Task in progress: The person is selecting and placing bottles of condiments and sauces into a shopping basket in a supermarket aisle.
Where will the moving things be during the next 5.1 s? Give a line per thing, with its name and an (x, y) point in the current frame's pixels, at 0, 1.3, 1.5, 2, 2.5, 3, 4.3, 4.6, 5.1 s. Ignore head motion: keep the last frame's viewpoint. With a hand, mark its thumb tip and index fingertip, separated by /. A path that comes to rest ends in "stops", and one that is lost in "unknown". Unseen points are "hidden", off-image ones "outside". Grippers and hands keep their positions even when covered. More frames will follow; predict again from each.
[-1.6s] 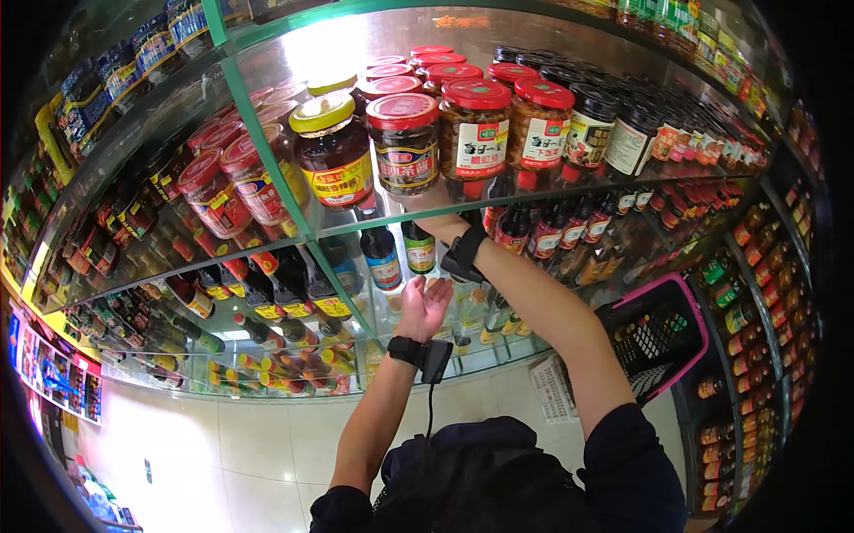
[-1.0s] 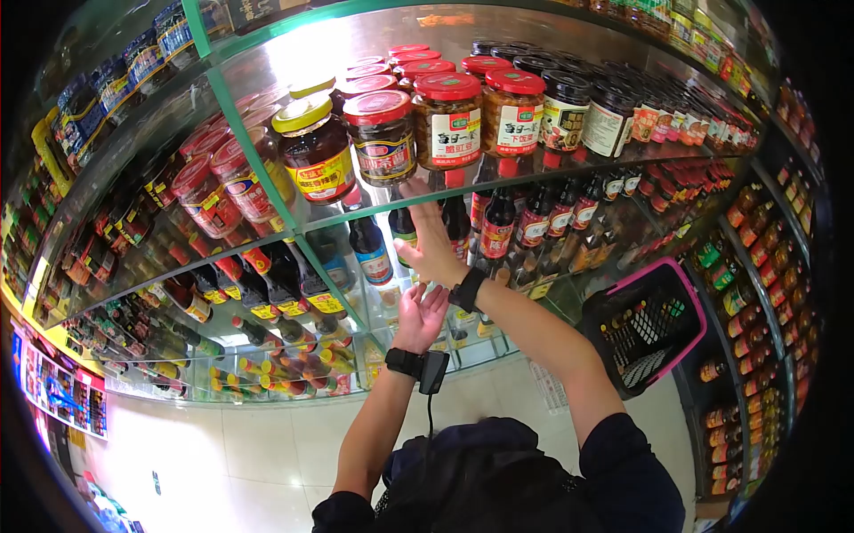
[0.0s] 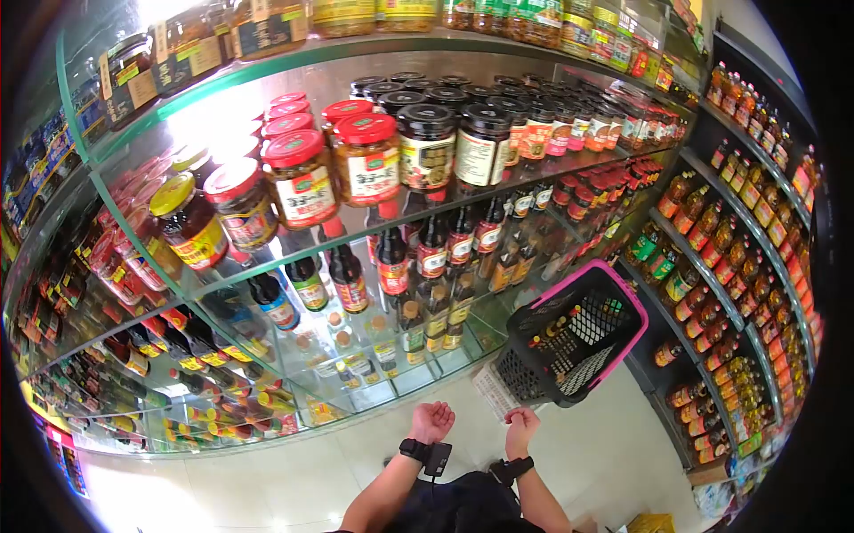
dark vinegar bottle with red cap and white label: hidden (537, 372) (537, 372) (537, 372) (535, 367) (566, 341) (590, 317) (594, 302) (566, 263)
left hand: (435, 404)/(440, 401) (607, 339)/(612, 340) (594, 336)/(598, 336) (582, 342)/(581, 345) (575, 353)/(578, 354) (577, 352)/(579, 352) (600, 318)/(607, 311) (610, 305)/(613, 299) (599, 273)/(600, 263)
right hand: (516, 413)/(510, 414) (668, 367)/(667, 366) (658, 344)/(657, 343) (596, 307)/(595, 308) (549, 348)/(549, 344) (582, 317)/(582, 314) (621, 252)/(619, 253) (629, 241)/(623, 244) (610, 220)/(606, 216)

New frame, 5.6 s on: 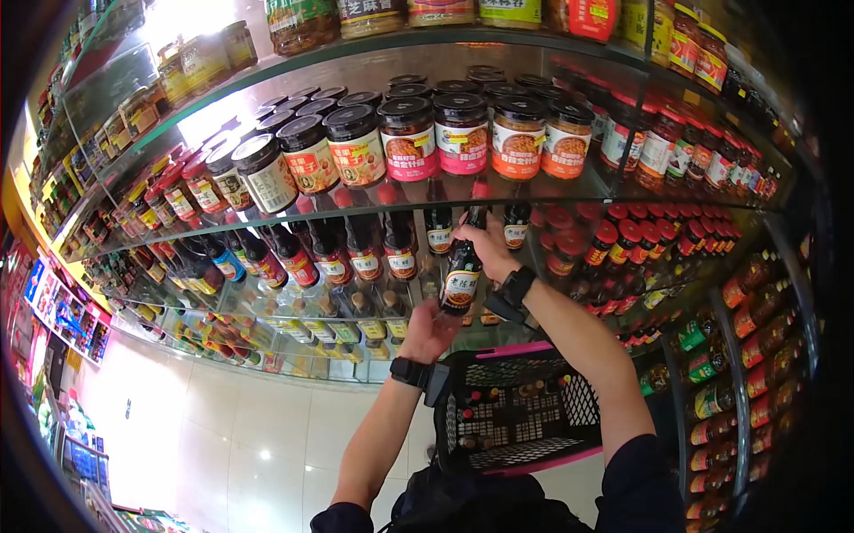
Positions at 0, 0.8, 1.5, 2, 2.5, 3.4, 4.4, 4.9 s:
dark vinegar bottle with red cap and white label: (464, 265) (433, 242) (432, 244) (430, 242) (433, 243) stops
left hand: (440, 298)/(453, 297) (416, 266)/(429, 267) (416, 267)/(426, 268) (417, 267)/(428, 267) (414, 281)/(424, 282) (466, 402)/(469, 402) (497, 437)/(496, 437) (491, 437)/(490, 438)
right hand: (459, 228)/(463, 221) (418, 215)/(420, 212) (415, 225)/(420, 206) (417, 221)/(434, 188) (436, 234)/(452, 207) (554, 374)/(553, 373) (496, 376)/(495, 373) (500, 380)/(503, 380)

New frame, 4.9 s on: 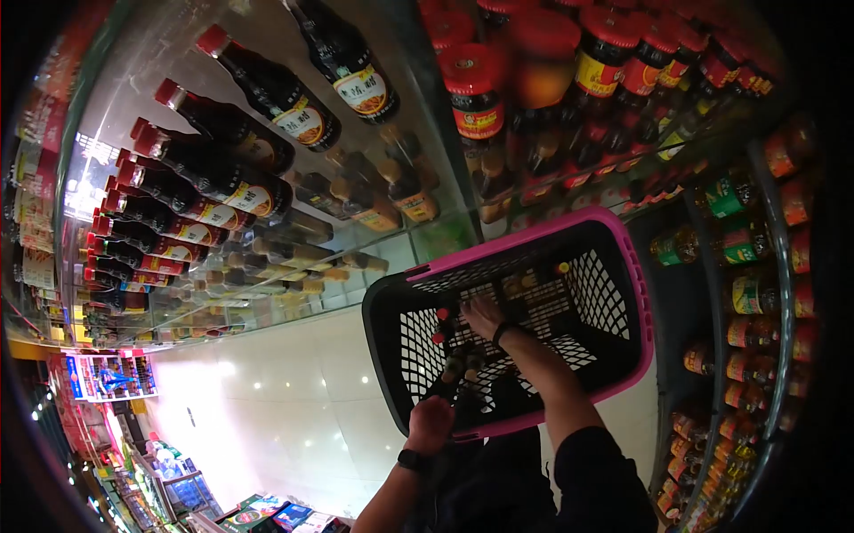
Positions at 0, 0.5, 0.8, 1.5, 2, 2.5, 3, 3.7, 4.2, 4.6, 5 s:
dark sauce bottle with yellow label and red neck: (470, 320) (469, 371) (447, 372) (449, 423) (441, 440) (396, 450) (312, 469) (207, 438) (155, 396) (112, 364) (95, 339)
left hand: (449, 410)/(447, 412) (455, 387)/(464, 385) (414, 386)/(446, 377) (398, 435)/(424, 433) (392, 457)/(416, 453) (350, 464)/(371, 460) (274, 475)/(287, 473) (192, 448)/(196, 443) (148, 411)/(151, 403) (108, 377)/(110, 371) (96, 355)/(99, 351)
right hand: (469, 309)/(473, 307) (476, 349)/(488, 335) (459, 337)/(468, 336) (506, 410)/(505, 419) (485, 422)/(489, 430) (410, 442)/(416, 450) (294, 470)/(300, 474) (170, 418)/(173, 419) (120, 379)/(122, 379) (82, 352)/(84, 352) (69, 335)/(70, 336)

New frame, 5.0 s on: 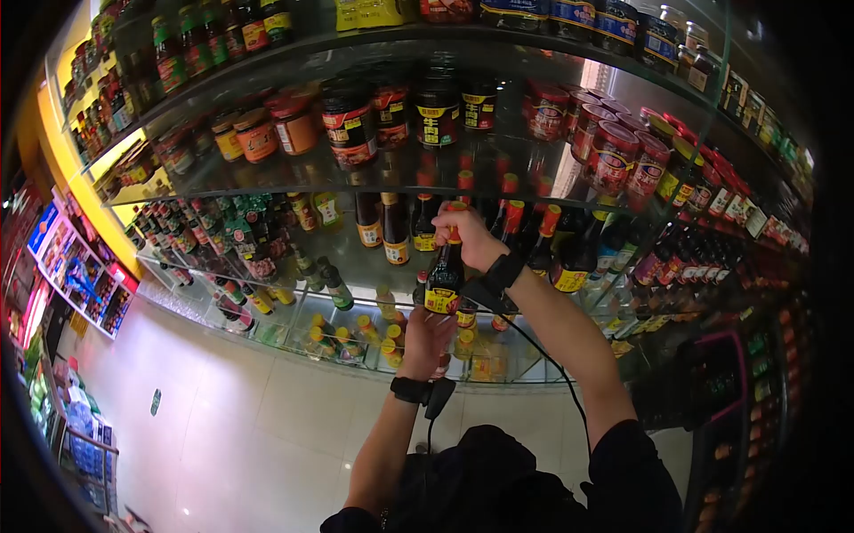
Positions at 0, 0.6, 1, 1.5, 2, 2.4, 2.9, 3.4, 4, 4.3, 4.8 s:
dark sauce bottle with yellow label and red neck: (446, 276) (458, 250) (457, 247) (459, 246) (458, 243) (458, 243) (458, 243) (458, 243) (458, 243) hidden hidden
left hand: (421, 305)/(442, 302) (431, 260)/(450, 270) (431, 257)/(448, 267) (435, 256)/(454, 262) (435, 258)/(449, 265) (433, 265)/(444, 270) (423, 289)/(434, 288) (443, 342)/(448, 343) (602, 394)/(604, 396) (656, 415)/(657, 418) (712, 416)/(711, 419)
right hand: (438, 216)/(447, 219) (442, 204)/(448, 199) (443, 206)/(449, 204) (449, 206)/(455, 205) (454, 197)/(457, 190) (451, 190)/(447, 165) (464, 213)/(460, 194) (566, 325)/(560, 322) (663, 418)/(656, 418) (698, 456)/(693, 455) (723, 466)/(720, 465)

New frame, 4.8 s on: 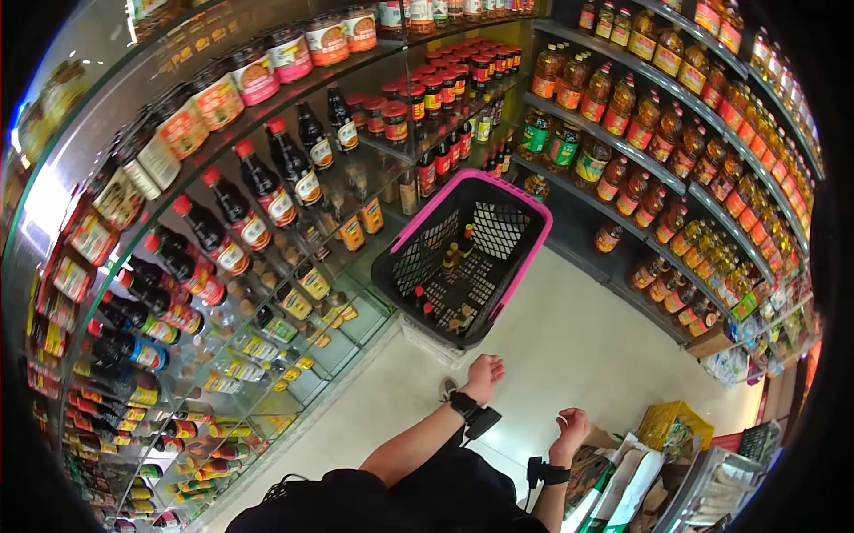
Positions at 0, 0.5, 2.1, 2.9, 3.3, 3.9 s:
dark sauce bottle with yellow label and red neck: (466, 241) (466, 241) (485, 227) (482, 222) (488, 255) (504, 280)
left hand: (491, 354)/(496, 355) (488, 263)/(493, 265) (484, 216)/(483, 215) (473, 193)/(486, 190) (483, 238)/(484, 235) (531, 259)/(511, 245)
right hand: (580, 408)/(570, 411) (592, 273)/(583, 279) (482, 194)/(485, 195) (501, 132)/(505, 138) (514, 172)/(514, 176) (538, 211)/(540, 214)

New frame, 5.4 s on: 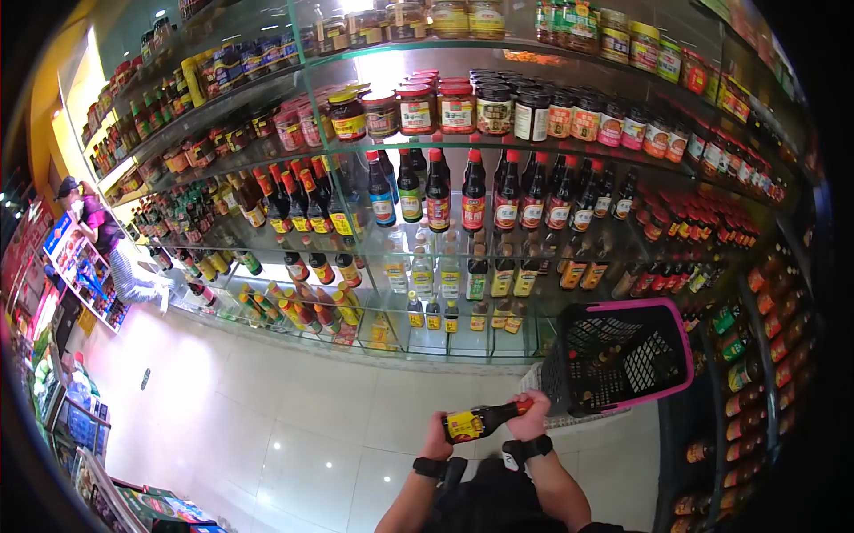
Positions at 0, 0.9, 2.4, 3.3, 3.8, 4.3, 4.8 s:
dark sauce bottle with yellow label and red neck: (479, 421) (275, 338) (220, 199) (222, 188) stops
left hand: (463, 427)/(453, 411) (254, 336)/(256, 335) (214, 212)/(220, 211) (222, 203)/(232, 207) (221, 202)/(231, 204) (217, 206)/(229, 211) (206, 215)/(215, 219)
right hand: (530, 387)/(530, 395) (286, 288)/(289, 292) (206, 171)/(207, 172) (217, 168)/(218, 169) (212, 169)/(215, 166) (206, 158)/(206, 144) (204, 178)/(205, 165)

